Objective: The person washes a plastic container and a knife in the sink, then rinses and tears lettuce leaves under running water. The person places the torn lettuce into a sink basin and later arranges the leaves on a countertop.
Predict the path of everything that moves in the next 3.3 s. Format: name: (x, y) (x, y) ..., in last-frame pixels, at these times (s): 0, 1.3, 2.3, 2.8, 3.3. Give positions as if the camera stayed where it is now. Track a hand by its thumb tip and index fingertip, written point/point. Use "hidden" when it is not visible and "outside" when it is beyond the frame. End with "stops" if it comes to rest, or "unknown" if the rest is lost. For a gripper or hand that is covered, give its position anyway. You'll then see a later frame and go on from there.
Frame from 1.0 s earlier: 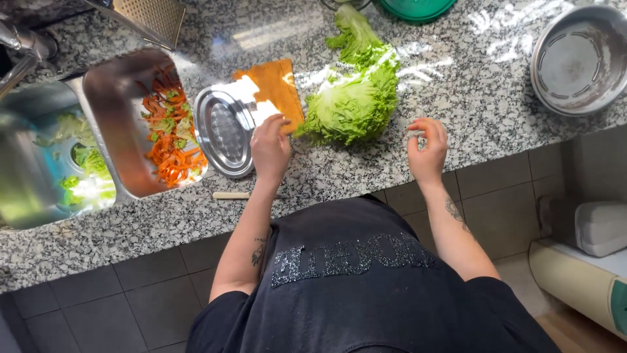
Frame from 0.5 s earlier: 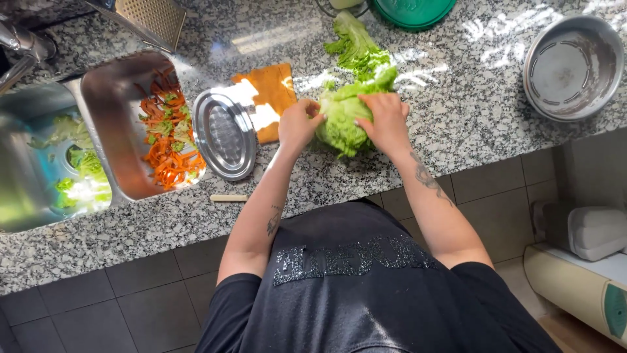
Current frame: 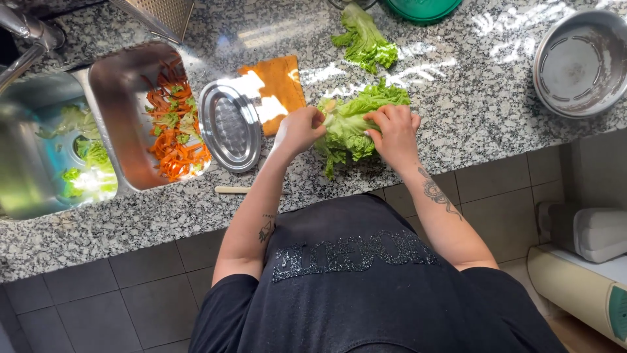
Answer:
head of green lettuce: (359, 125) (358, 111) (384, 100) stops
green lettuce leaf: hidden (291, 107) (336, 115) (318, 108) (341, 114)
left hand: (327, 129)/(323, 124) (295, 81)/(300, 79) (315, 100)/(312, 94) (301, 99)/(301, 90) (335, 134)/(305, 85)
right hand: (367, 131)/(368, 120) (378, 110)/(376, 97) (363, 97)/(360, 94) (339, 131)/(341, 109) (366, 116)/(362, 107)

